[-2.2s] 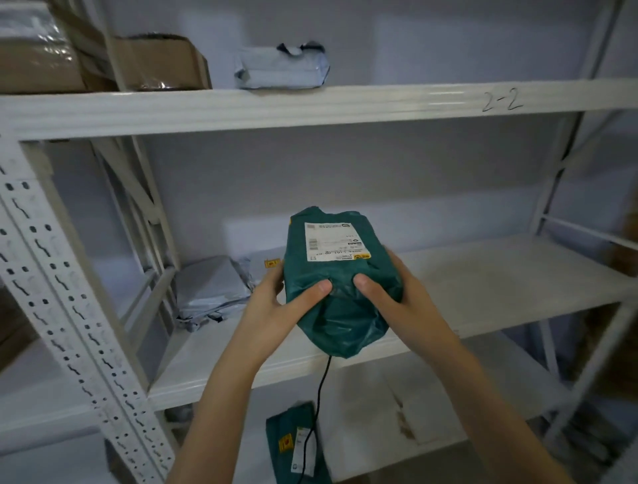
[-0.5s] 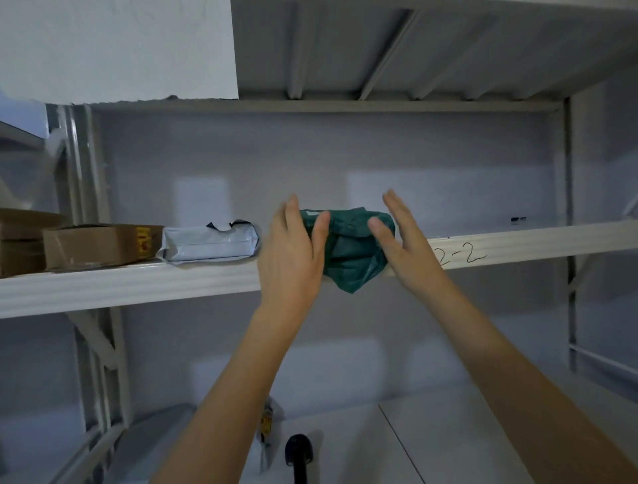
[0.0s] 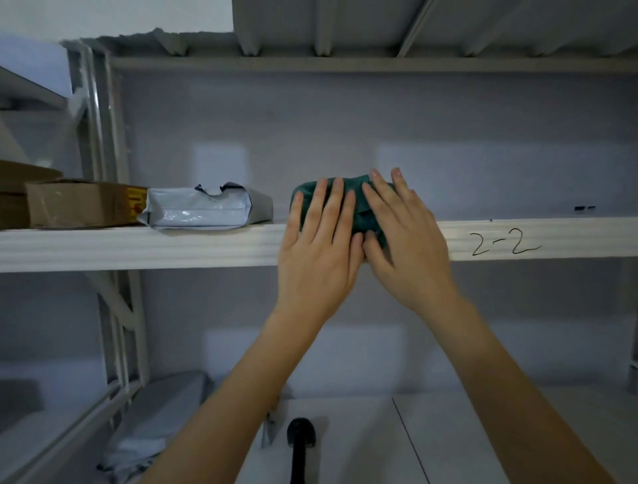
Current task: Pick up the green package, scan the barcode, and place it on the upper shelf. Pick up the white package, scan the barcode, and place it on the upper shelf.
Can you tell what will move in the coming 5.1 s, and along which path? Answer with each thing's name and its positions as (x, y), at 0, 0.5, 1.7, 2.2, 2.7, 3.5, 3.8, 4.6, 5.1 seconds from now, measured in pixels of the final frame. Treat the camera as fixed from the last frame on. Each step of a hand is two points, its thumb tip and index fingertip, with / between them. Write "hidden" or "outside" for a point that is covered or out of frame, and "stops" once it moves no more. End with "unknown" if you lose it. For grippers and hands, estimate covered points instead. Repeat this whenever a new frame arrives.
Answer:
green plastic package: (344, 205) (347, 219) stops
large flat white package: (159, 414) (159, 414) (155, 405) (149, 406) (139, 403) (160, 407) (211, 407) (232, 391) (241, 379)
black corded barcode scanner: (300, 447) (300, 447) (300, 447) (300, 447) (300, 447) (300, 447) (300, 447) (304, 445) (266, 423)
left hand: (353, 226)/(340, 194) (279, 395)/(278, 360) (163, 429)/(131, 419) (181, 395)/(163, 392) (164, 402)/(161, 382) (133, 399)/(141, 393) (187, 435)/(189, 421) (211, 415)/(212, 400) (228, 405)/(222, 389)
right hand: (369, 228)/(365, 182) (336, 361)/(330, 342) (172, 423)/(190, 421) (176, 405)/(189, 412) (162, 424)/(174, 414) (185, 411)/(185, 414) (230, 409)/(228, 406) (289, 449)/(291, 451) (249, 432)/(251, 437)

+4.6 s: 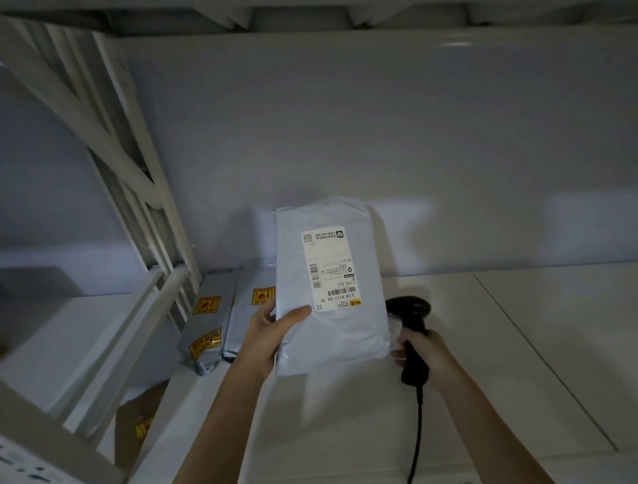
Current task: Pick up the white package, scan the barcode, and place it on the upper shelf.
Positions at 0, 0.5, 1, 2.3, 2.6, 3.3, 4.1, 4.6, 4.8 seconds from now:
large flat white package: (329, 284) (337, 270) (338, 269) (372, 325) (406, 375) hidden hidden hidden outside
left hand: (309, 313)/(302, 294) (329, 302)/(310, 281) (329, 299)/(312, 278) (343, 339)/(345, 324) (374, 397)/(349, 356) unknown
right hand: (396, 339)/(396, 340) (385, 341)/(392, 347) (388, 348)/(399, 356) (451, 314)/(426, 305) (479, 438)/(481, 369) unknown

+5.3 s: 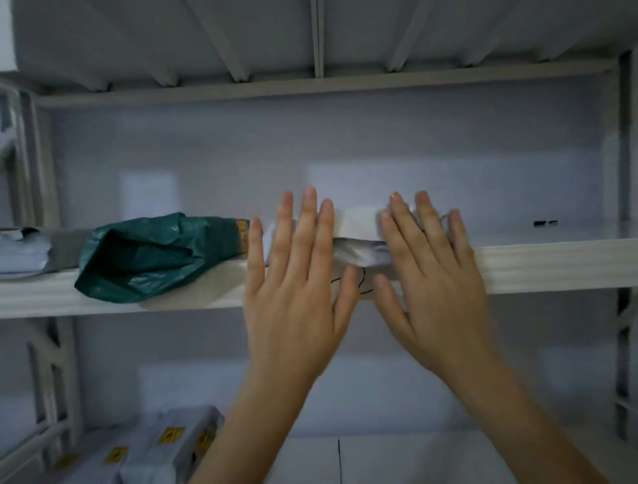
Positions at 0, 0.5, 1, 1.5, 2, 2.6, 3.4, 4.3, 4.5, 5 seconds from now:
white package marked 2-4-6: (184, 439) (184, 439) (184, 439) (184, 439) (183, 441) (179, 443) (161, 438) (165, 434) (161, 432) (162, 417)
left hand: (344, 258)/(316, 202) (269, 456)/(276, 407) outside outside/(119, 465) (174, 468)/(149, 427) (172, 458)/(149, 438) (144, 439)/(139, 415) (109, 465)/(128, 452) (117, 461)/(129, 450) (121, 452)/(131, 441)
right hand: (380, 263)/(390, 204) (324, 438)/(309, 409) outside outside (164, 460)/(163, 454) (174, 454)/(169, 464) (136, 444)/(151, 437) (151, 450)/(169, 445) (192, 483)/outside outside

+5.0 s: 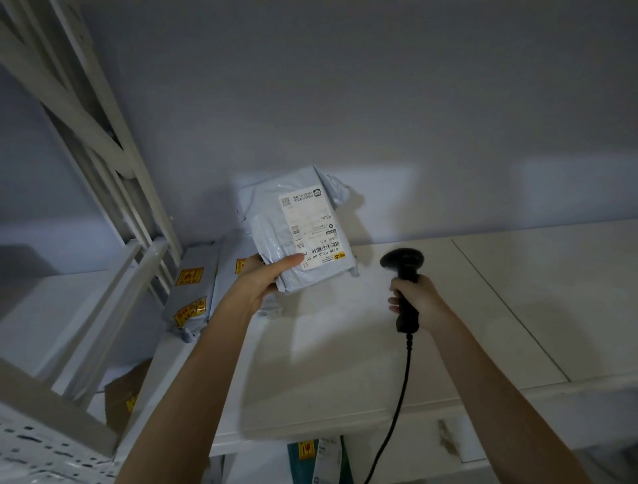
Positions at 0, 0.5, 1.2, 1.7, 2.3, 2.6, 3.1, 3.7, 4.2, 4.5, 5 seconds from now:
white package marked 2-4-6: (297, 228) (297, 212) (294, 213) (278, 221) (339, 229) (442, 244) outside hidden hidden hidden outside
black corded barcode scanner: (406, 286) (382, 275) (385, 269) (375, 293) stops
left hand: (302, 258)/(294, 249) (308, 244)/(293, 233) (306, 245)/(291, 235) (276, 232)/(259, 230) (327, 232)/(321, 232) (439, 262)/(432, 239) outside unknown
right hand: (390, 289)/(391, 286) (372, 290)/(378, 295) (371, 281)/(375, 288) (364, 290)/(369, 299) (408, 258)/(419, 212) (481, 280)/(501, 228) outside unknown

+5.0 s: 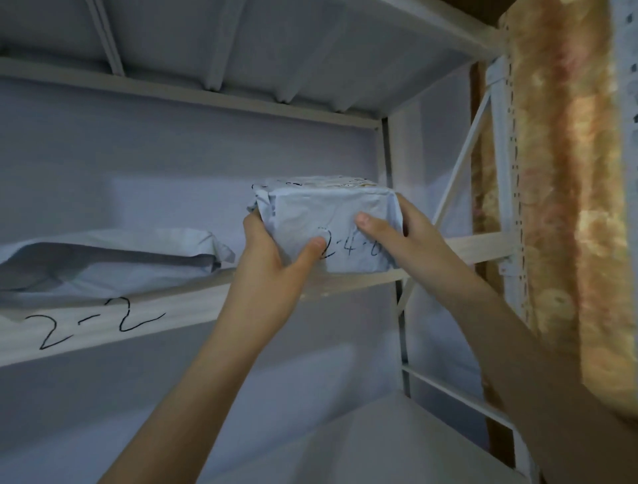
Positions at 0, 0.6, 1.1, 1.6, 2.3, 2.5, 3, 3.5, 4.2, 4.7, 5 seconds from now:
white package marked 2-4-6: (329, 225) (307, 227) (309, 225) (289, 258) stops
left hand: (321, 232)/(287, 211) (310, 224)/(267, 216) (314, 255)/(291, 214) outside outside outside outside outside outside outside outside
right hand: (355, 211)/(354, 192) (325, 214)/(314, 216) (332, 249)/(326, 214) outside/(188, 464) outside outside outside outside outside outside outside

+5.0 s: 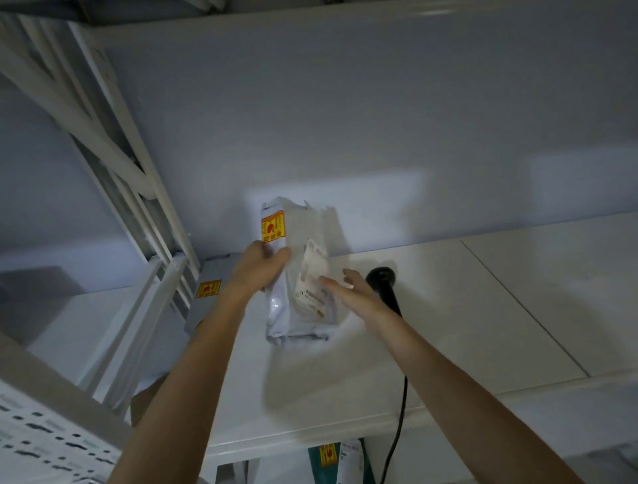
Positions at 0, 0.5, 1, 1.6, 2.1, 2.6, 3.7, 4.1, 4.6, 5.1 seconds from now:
long narrow white package: (297, 271) (340, 270) (333, 265) (316, 251) (315, 248) (300, 259) (598, 270) outside hidden hidden
black corded barcode scanner: (385, 289) (385, 289) (390, 302) (414, 296) (390, 316) (400, 304) (391, 299) (391, 299) hidden hidden
left hand: (288, 248)/(281, 256) (323, 291)/(323, 288) (323, 289)/(319, 284) (324, 285)/(313, 284) (328, 284)/(312, 280) (305, 281)/(294, 281) (539, 253)/(544, 253) outside outside unknown
right hand: (320, 270)/(333, 272) (356, 278)/(352, 274) (386, 285)/(391, 308) (395, 304)/(400, 302) (375, 330)/(382, 334) (389, 294)/(396, 299) (622, 311)/outside outside unknown

